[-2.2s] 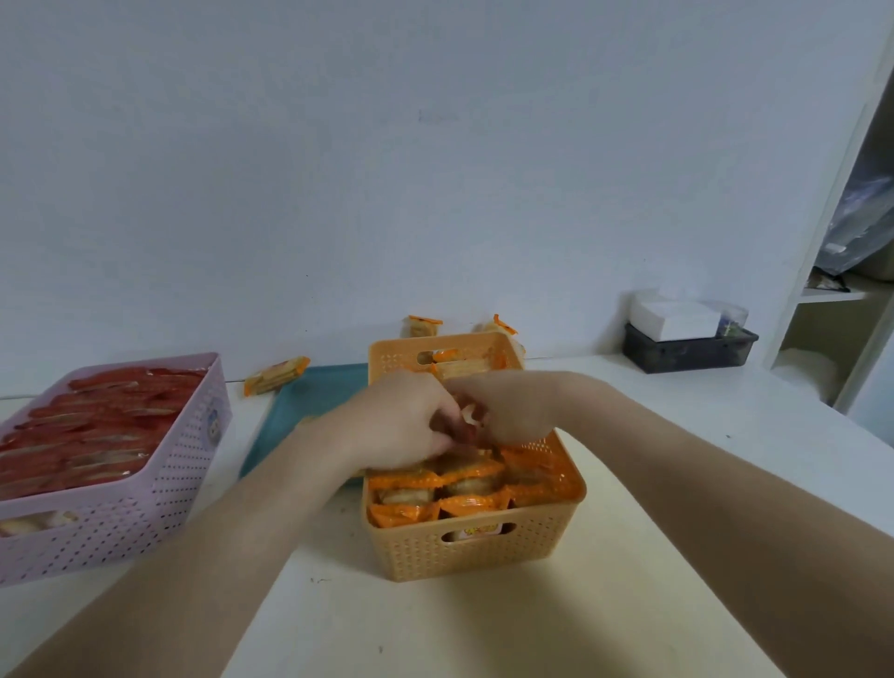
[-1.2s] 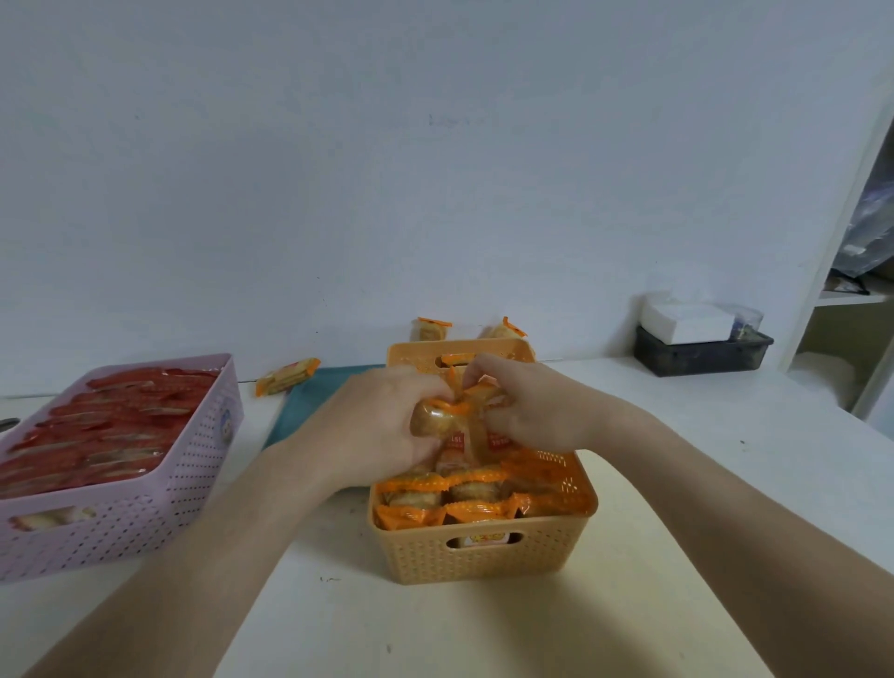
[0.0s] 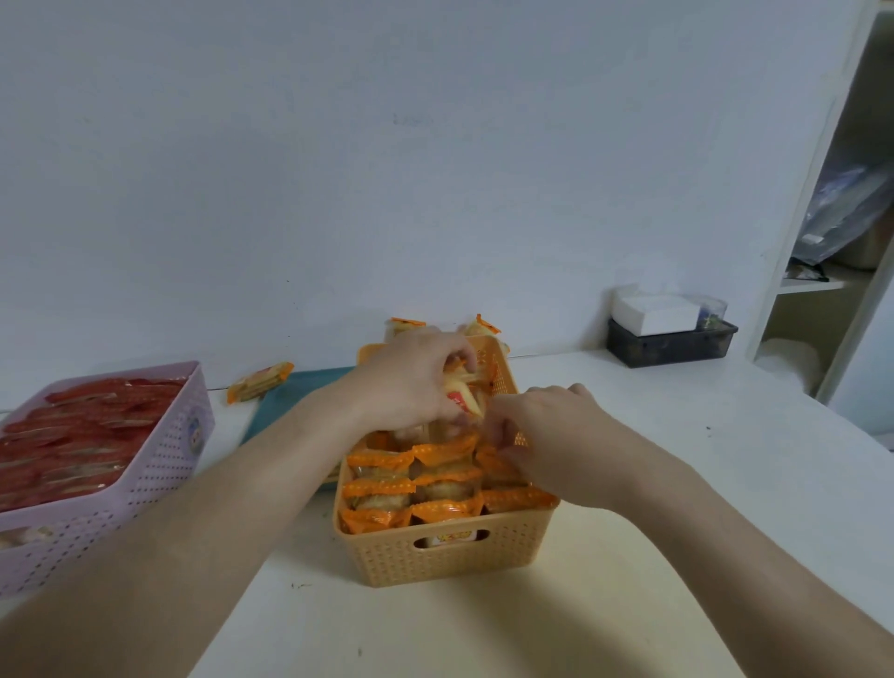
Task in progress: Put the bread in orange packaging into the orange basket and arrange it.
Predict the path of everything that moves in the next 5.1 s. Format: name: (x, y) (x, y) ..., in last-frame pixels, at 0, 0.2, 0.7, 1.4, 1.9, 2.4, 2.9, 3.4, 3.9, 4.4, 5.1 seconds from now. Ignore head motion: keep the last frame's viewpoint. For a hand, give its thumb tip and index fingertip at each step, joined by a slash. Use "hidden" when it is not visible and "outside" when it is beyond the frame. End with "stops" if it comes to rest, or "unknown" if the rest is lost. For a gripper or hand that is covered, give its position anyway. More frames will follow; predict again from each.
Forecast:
orange bread packet: (462, 394) (479, 401) (504, 452) (508, 450) (508, 450) (508, 450) hidden hidden hidden hidden hidden
left hand: (476, 419)/(482, 367) (504, 427)/(511, 387) (506, 451)/(518, 436) (417, 435)/(404, 416) (423, 442)/(446, 358) (432, 430)/(435, 411) (411, 404)/(450, 404) (400, 446)/(383, 434) (427, 424)/(399, 455) (432, 428)/(429, 426) (419, 437)/(426, 390)
right hand: (499, 430)/(487, 436) (503, 427)/(501, 430) (498, 376)/(486, 380) (479, 402)/(453, 386) (464, 424)/(441, 393) (454, 408)/(482, 426) (450, 390)/(458, 416) (416, 412)/(449, 420) (418, 444)/(436, 424) (417, 445)/(442, 427) (440, 408)/(394, 345)

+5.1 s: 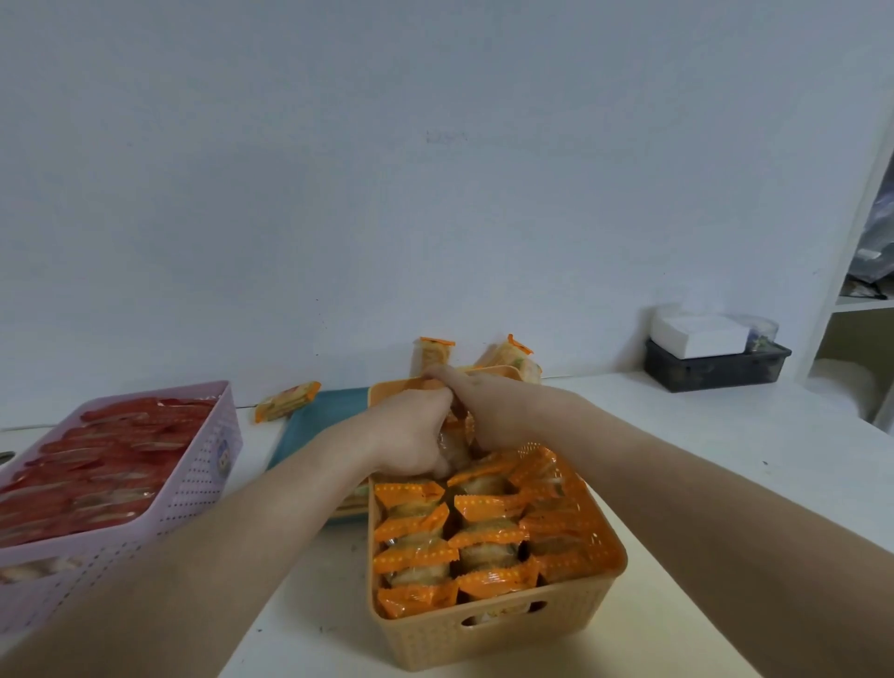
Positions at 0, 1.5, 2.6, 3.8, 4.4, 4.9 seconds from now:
bunch of orange bread packets: (475, 355) (475, 355) (475, 355) (450, 349) (472, 375) (486, 429)
left hand: (453, 468)/(459, 417) (455, 468)/(448, 459) (359, 476)/(346, 434) (449, 374)/(440, 325) (462, 428)/(488, 315) (471, 437)/(463, 403)
right hand: (475, 437)/(426, 369) (454, 455)/(449, 418) (544, 371)/(561, 337) (446, 364)/(447, 344) (483, 337)/(464, 322) (496, 461)/(473, 385)

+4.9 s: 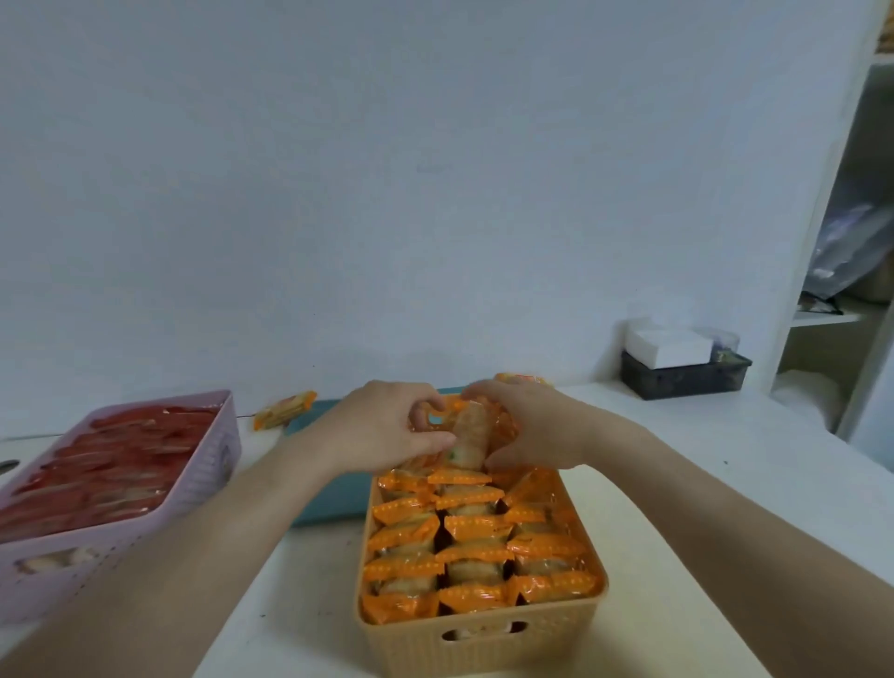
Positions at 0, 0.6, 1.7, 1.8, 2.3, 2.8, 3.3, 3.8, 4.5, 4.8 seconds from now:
bunch of orange bread packets: (468, 426) (450, 422) (432, 441) (425, 435) (431, 434) (435, 435) (453, 457) (472, 458) (473, 462) (463, 479)
left hand: (456, 436)/(449, 407) (442, 407)/(459, 362) (426, 455)/(401, 482) (417, 432)/(413, 446) (413, 430)/(428, 415) (434, 454)/(433, 396) (433, 425)/(440, 417) (471, 448)/(469, 444) (459, 449)/(440, 466) (461, 465)/(430, 487)
right hand: (478, 458)/(458, 390) (485, 473)/(472, 453) (449, 414)/(418, 395) (435, 420)/(406, 395) (451, 406)/(435, 398) (455, 412)/(429, 397) (467, 436)/(442, 416) (502, 414)/(461, 418) (467, 436)/(482, 448) (450, 426)/(447, 430)

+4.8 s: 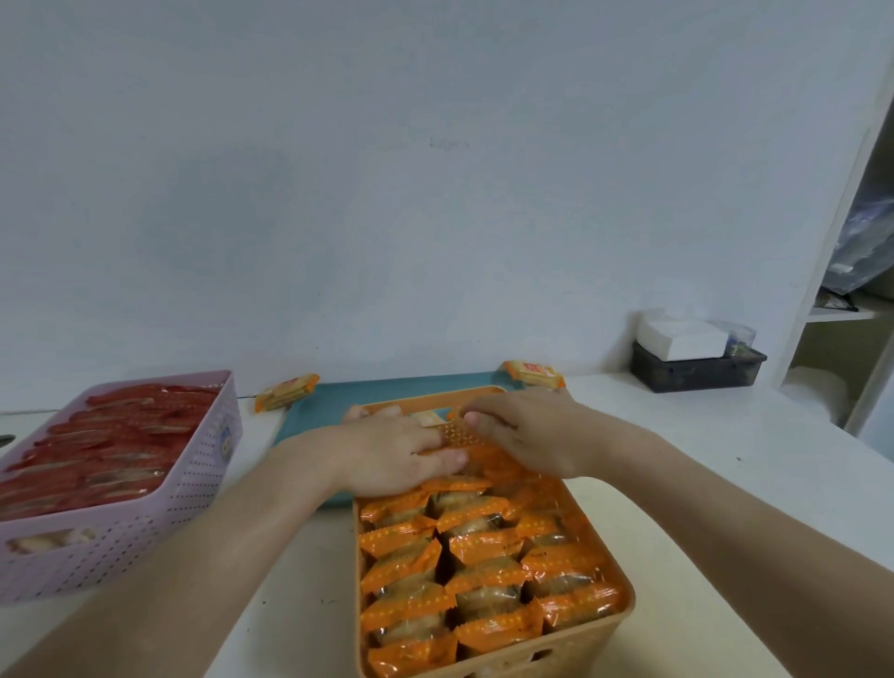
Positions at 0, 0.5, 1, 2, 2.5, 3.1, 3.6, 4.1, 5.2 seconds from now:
orange bread packet: (286, 393) (286, 393) (286, 393) (286, 393) (286, 393) (286, 393) (286, 393) (286, 393) (358, 358)
orange bread packet: (534, 375) (534, 375) (534, 375) (534, 375) (534, 375) (534, 375) (534, 375) hidden (470, 349)
bunch of orange bread packets: (472, 468) (440, 470) (440, 470) hidden hidden hidden hidden hidden hidden
orange bread packet: hidden hidden (422, 379) (459, 399) (444, 433) (429, 451) (410, 461) (389, 431) (389, 431)
orange bread packet: hidden hidden (466, 382) (485, 388) (480, 411) (484, 416) stops
right hand: (462, 414)/(457, 418) (501, 429)/(493, 392) (472, 385)/(469, 376) (470, 429)/(483, 381) (463, 427)/(457, 412) (456, 420)/(461, 408) (476, 439)/(457, 414) (515, 371)/(502, 349) (480, 336)/(477, 320)

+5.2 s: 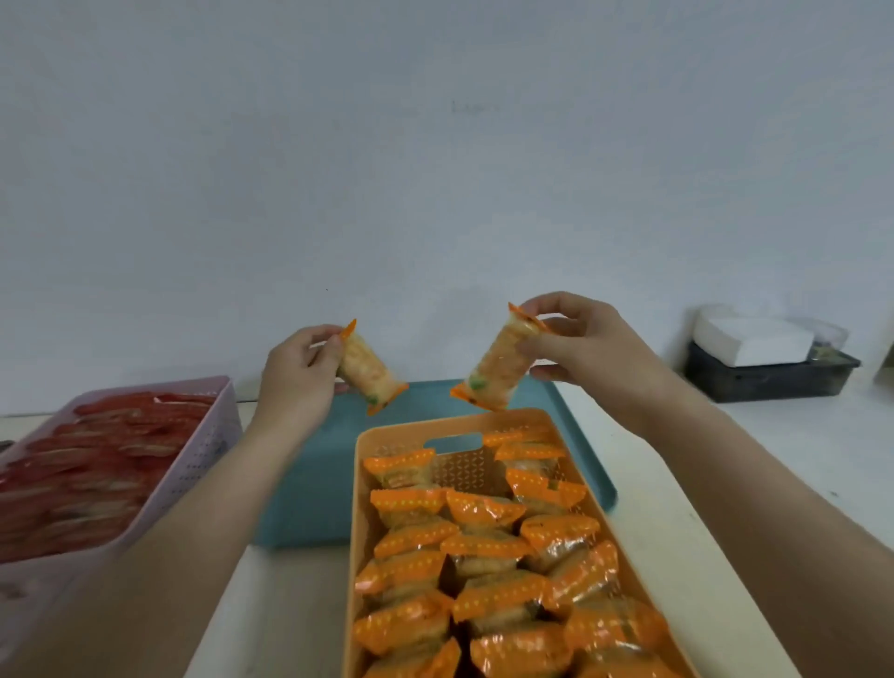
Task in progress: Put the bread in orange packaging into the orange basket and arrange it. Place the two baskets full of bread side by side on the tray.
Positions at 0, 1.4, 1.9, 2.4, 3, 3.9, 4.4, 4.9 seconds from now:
orange plastic basket: (492, 566) (492, 566) (492, 566) (492, 566) (505, 592) (518, 426) stops
orange bread packet: (367, 368) (447, 453) hidden hidden hidden hidden hidden hidden
orange bread packet: (500, 359) (481, 487) hidden hidden hidden hidden hidden hidden
left hand: (331, 335)/(344, 327) (436, 388)/(456, 384) (466, 457)/(467, 465) (483, 553)/(452, 452) (393, 600)/(376, 518) (464, 389)/(485, 382) (410, 413)/(433, 388) outside
right hand: (514, 346)/(510, 324) (467, 476)/(492, 452) (465, 462)/(467, 446) (468, 502)/(474, 432) (607, 545)/(574, 561) (611, 403)/(576, 403) (570, 362)/(564, 343) (136, 492)/(163, 496)

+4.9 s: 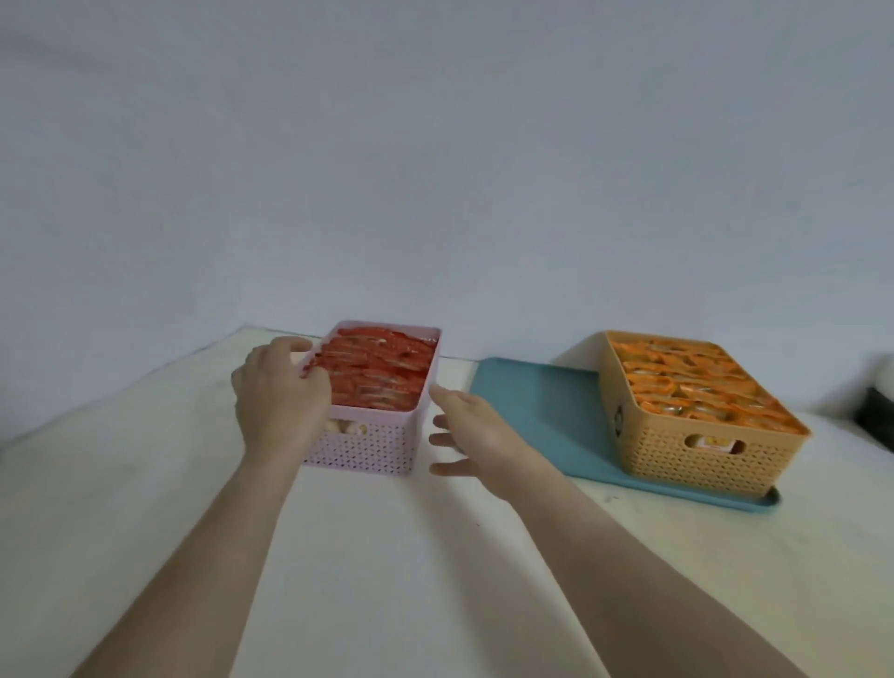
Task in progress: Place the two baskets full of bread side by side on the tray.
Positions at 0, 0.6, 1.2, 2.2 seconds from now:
pink basket of red packets: (370, 396) (447, 350) (532, 388) (551, 383)
left hand: (309, 370)/(309, 346) (383, 356)/(388, 362) (495, 380)/(474, 366) (526, 370)/(509, 323)
right hand: (429, 382)/(425, 394) (518, 368)/(488, 375) (593, 404)/(582, 402) (700, 455)/(744, 388)

